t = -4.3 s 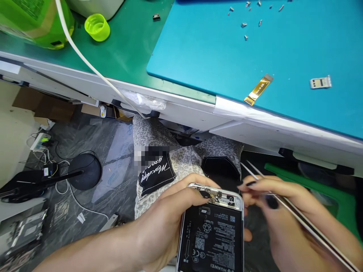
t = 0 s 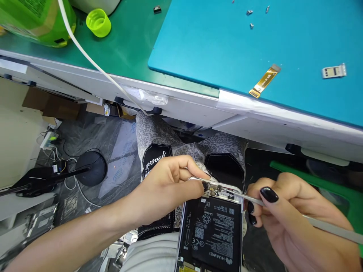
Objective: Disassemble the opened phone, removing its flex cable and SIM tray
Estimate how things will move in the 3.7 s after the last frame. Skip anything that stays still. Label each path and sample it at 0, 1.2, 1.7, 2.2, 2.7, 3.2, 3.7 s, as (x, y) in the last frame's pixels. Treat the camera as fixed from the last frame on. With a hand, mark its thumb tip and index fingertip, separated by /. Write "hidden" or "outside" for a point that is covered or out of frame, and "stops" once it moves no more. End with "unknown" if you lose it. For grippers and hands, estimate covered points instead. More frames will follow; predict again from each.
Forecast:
long metal tweezers: (295, 217) (265, 238) (270, 234) (276, 230) (276, 232) (269, 241) (296, 208)
left hand: (210, 186)/(206, 184) (208, 182)/(205, 182) (209, 184)/(206, 182) (209, 184)/(207, 183) (215, 193)/(206, 185) (214, 190)/(207, 186) (220, 195)/(207, 187)
right hand: (257, 188)/(272, 212) (245, 226)/(243, 226) unknown

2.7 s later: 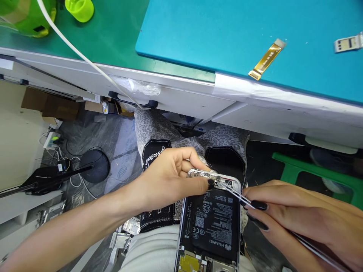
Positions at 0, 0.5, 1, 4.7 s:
long metal tweezers: (278, 224) (271, 232) (300, 198) (265, 232)
left hand: (214, 185)/(205, 177) (213, 182)/(206, 178) (219, 187)/(205, 180) (212, 181)/(217, 179)
right hand: (262, 221)/(242, 200) (253, 223)/(244, 216) (244, 180)/(237, 179) outside/(238, 219)

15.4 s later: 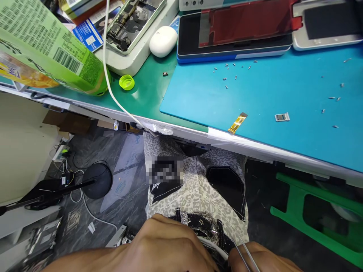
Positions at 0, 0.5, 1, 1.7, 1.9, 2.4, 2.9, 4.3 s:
opened Huawei phone: hidden (197, 262) (218, 237) (205, 224) (204, 220) stops
long metal tweezers: hidden hidden (264, 228) (257, 223) (258, 220) (253, 215) (253, 219) (252, 220)
left hand: outside outside/(233, 271) (207, 244)/(220, 206) (204, 204)/(205, 192) (204, 209)/(204, 191) (196, 204)/(202, 192) (201, 199)/(202, 192) (204, 219)/(198, 195)

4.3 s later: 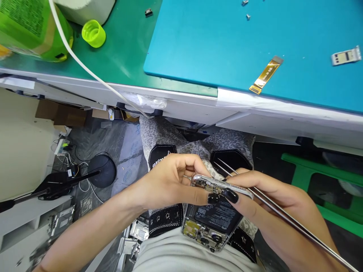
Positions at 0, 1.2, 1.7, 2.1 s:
opened Huawei phone: (214, 215) (213, 220) (213, 227) (214, 231)
long metal tweezers: (286, 216) (281, 247) (283, 240) (284, 242)
left hand: (215, 214)/(205, 184) (218, 212)/(223, 216) (223, 221)/(227, 220) (230, 223)/(229, 227)
right hand: (226, 190)/(226, 192) (230, 219)/(233, 214) (234, 215)/(241, 224) (242, 222)/(240, 227)

